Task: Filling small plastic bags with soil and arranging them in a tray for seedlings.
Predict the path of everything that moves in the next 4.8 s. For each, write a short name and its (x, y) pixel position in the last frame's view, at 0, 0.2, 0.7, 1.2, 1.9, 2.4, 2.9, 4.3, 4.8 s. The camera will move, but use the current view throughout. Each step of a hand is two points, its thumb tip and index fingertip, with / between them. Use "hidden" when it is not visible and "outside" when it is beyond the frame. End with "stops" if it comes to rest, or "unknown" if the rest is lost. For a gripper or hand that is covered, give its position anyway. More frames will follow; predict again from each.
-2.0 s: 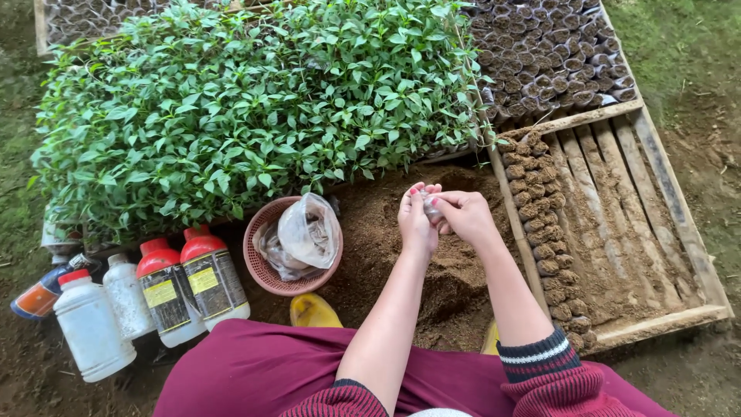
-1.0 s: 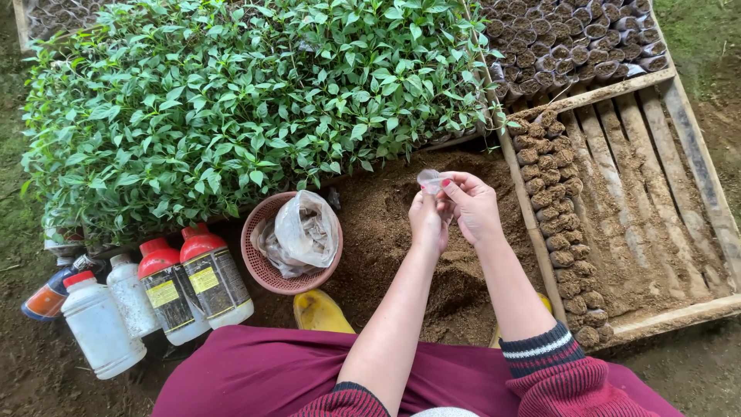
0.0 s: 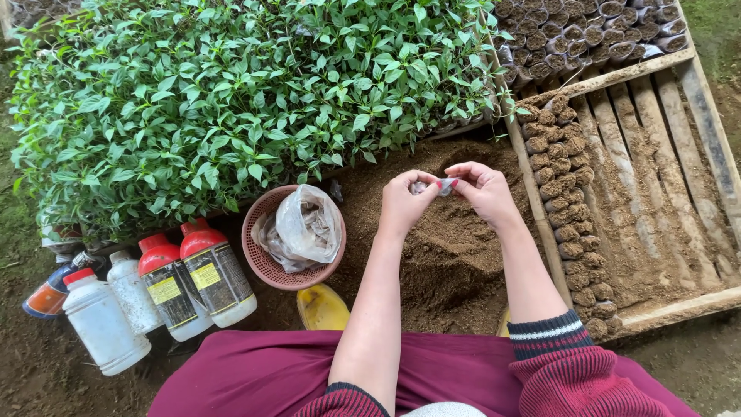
small clear plastic seedling bag: (446, 185) (443, 183) (420, 180) (418, 180) (435, 176) (433, 185) (441, 196) (438, 194) (433, 189)
bunch of folded empty plastic bags: (417, 188) (414, 186) (397, 182) (399, 186) (419, 192) (419, 192) (433, 199) (430, 198) (425, 193)
left hand: (437, 190)/(435, 184) (435, 184)/(430, 184) (410, 181)/(408, 179) (409, 190)/(408, 189) (423, 192)/(435, 190) (424, 194)/(431, 181) (436, 202)/(440, 191) (437, 205)/(441, 187) (431, 200)/(436, 180)
right hand: (451, 181)/(449, 169) (451, 181)/(451, 167) (404, 231)/(419, 208) (436, 186)/(440, 192) (437, 183)/(446, 186) (440, 176)/(445, 185) (476, 136)/(465, 159) (475, 146)/(462, 174) (443, 180)/(448, 176)

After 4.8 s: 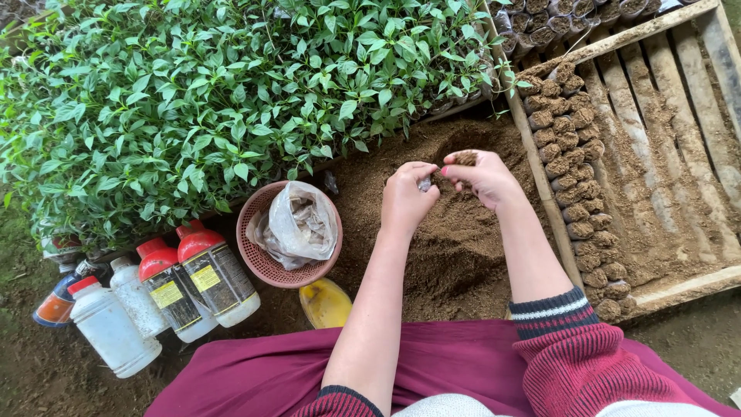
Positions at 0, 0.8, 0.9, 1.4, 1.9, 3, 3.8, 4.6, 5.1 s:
left hand: (431, 191)/(435, 169) (440, 192)/(442, 168) (441, 191)/(442, 166) (441, 188)/(443, 162) (428, 177)/(432, 161) (449, 200)/(443, 173) (445, 192)/(437, 171) stops
right hand: (443, 170)/(448, 164) (479, 127)/(464, 153) (476, 130)/(459, 160) (443, 171)/(442, 154) (449, 177)/(455, 150) (442, 207)/(449, 196) (485, 118)/(476, 147) (450, 170)/(451, 159) (450, 174)/(452, 159)

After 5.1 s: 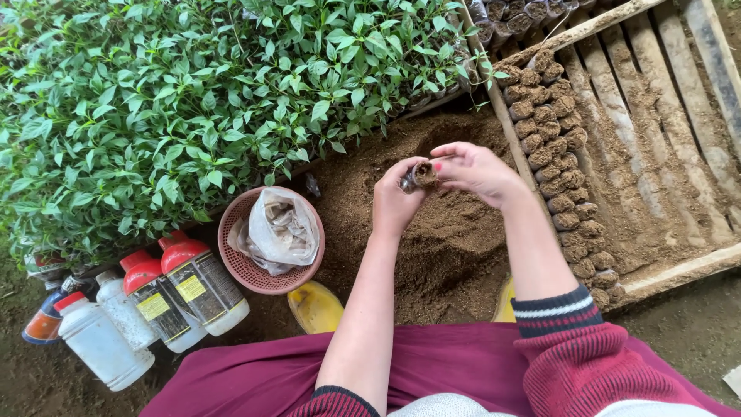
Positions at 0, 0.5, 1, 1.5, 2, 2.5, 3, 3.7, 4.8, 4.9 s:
small clear plastic seedling bag: (424, 175) (417, 176) (416, 177) (405, 171) (412, 171) (443, 181) (487, 196) (558, 191) (570, 166) (577, 164)
bunch of folded empty plastic bags: (408, 183) (403, 184) (405, 182) (392, 182) (399, 181) (436, 182) (463, 195) (493, 219) (471, 216) (475, 210)
left hand: (432, 189)/(426, 163) (424, 192)/(420, 165) (426, 192)/(416, 167) (421, 183)/(406, 161) (423, 188)/(413, 163) (455, 191)/(454, 169) (476, 211)/(481, 178) (513, 222)/(515, 204) (476, 197)/(491, 199) (474, 187)/(492, 195)
right hand: (434, 169)/(436, 154) (429, 220)/(425, 209) (435, 177)/(423, 158) (457, 174)/(459, 166) (467, 135)/(462, 130) (428, 168)/(436, 122) (498, 209)/(485, 153) (567, 197)/(557, 187) (582, 175)/(584, 148) (591, 171)/(590, 152)

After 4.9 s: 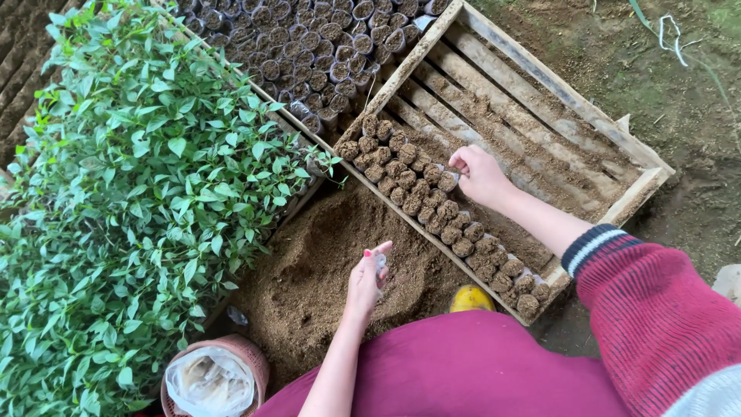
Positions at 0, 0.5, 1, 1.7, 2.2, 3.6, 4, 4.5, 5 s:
small clear plastic seedling bag: hidden (357, 265) (334, 268) (327, 270) (306, 256) (327, 261) (333, 259) (333, 263) (331, 266)
bunch of folded empty plastic bags: (380, 266) (355, 275) (307, 287) (307, 287) (286, 281) (316, 270) hidden hidden hidden
left hand: (366, 249)/(391, 243) (326, 253)/(375, 250) (334, 278)/(319, 266) (324, 279)/(323, 280) (294, 270)/(296, 272) (324, 274)/(326, 266) (334, 270)/(330, 256) stops
right hand: (468, 178)/(455, 165) (367, 267)/(361, 260) (353, 269)/(352, 263) (341, 285)/(348, 269) (332, 245)/(333, 246) (343, 204)/(337, 221) (325, 205)/(320, 228) (323, 207)/(322, 235) (320, 208)/(321, 235)

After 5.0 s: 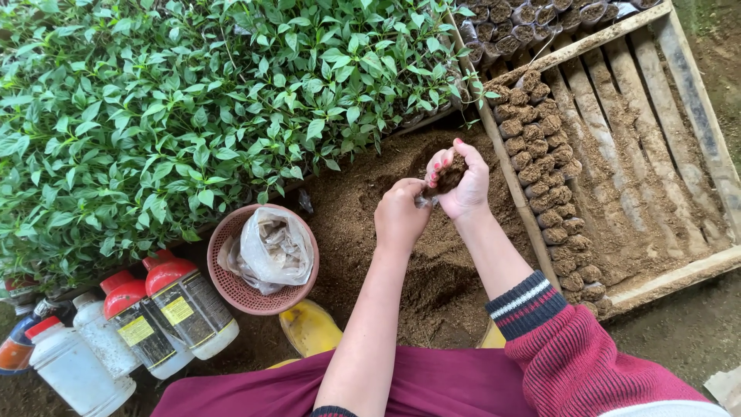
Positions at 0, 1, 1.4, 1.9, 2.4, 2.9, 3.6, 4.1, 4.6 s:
small clear plastic seedling bag: (426, 198) (426, 190) (414, 171) (418, 179) (423, 184) (425, 187) (425, 196) (429, 194) (427, 200)
bunch of folded empty plastic bags: hidden (416, 199) (410, 196) (401, 195) (405, 201) stops
left hand: (422, 203)/(427, 190) (423, 201)/(425, 180) (420, 199)/(422, 175) (417, 202)/(419, 178) (426, 205)/(422, 173) (434, 204)/(427, 177) (435, 211)/(429, 191) (435, 211)/(431, 200) (440, 215)/(434, 203)
right hand: (463, 137)/(451, 163) (452, 133)/(445, 154) (422, 191)/(428, 172) (420, 187)/(423, 183) (422, 190)/(431, 187) (431, 163)/(438, 159) (434, 128)/(446, 169) (444, 120)/(456, 160) (423, 140)/(438, 177)

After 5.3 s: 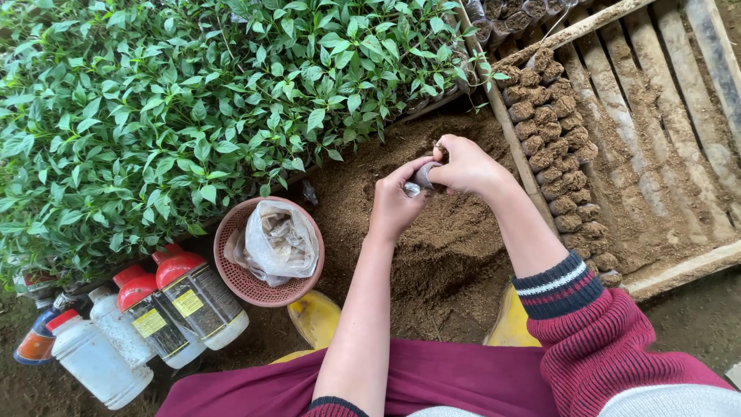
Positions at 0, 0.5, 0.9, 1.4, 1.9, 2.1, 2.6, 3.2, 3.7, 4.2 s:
left hand: (430, 192)/(433, 161) (435, 190)/(425, 163) (435, 190)/(422, 162) (423, 193)/(422, 161) (428, 190)/(423, 166) (429, 193)/(424, 170) (434, 200)/(430, 180) (433, 193)/(427, 169) stops
right hand: (428, 179)/(440, 166) (428, 129)/(430, 147) (433, 118)/(415, 135) (410, 209)/(418, 190) (449, 149)/(445, 163) (461, 114)/(463, 145) (444, 115)/(456, 162) (425, 170)/(449, 171) (427, 182)/(437, 172) (424, 181)/(429, 173)

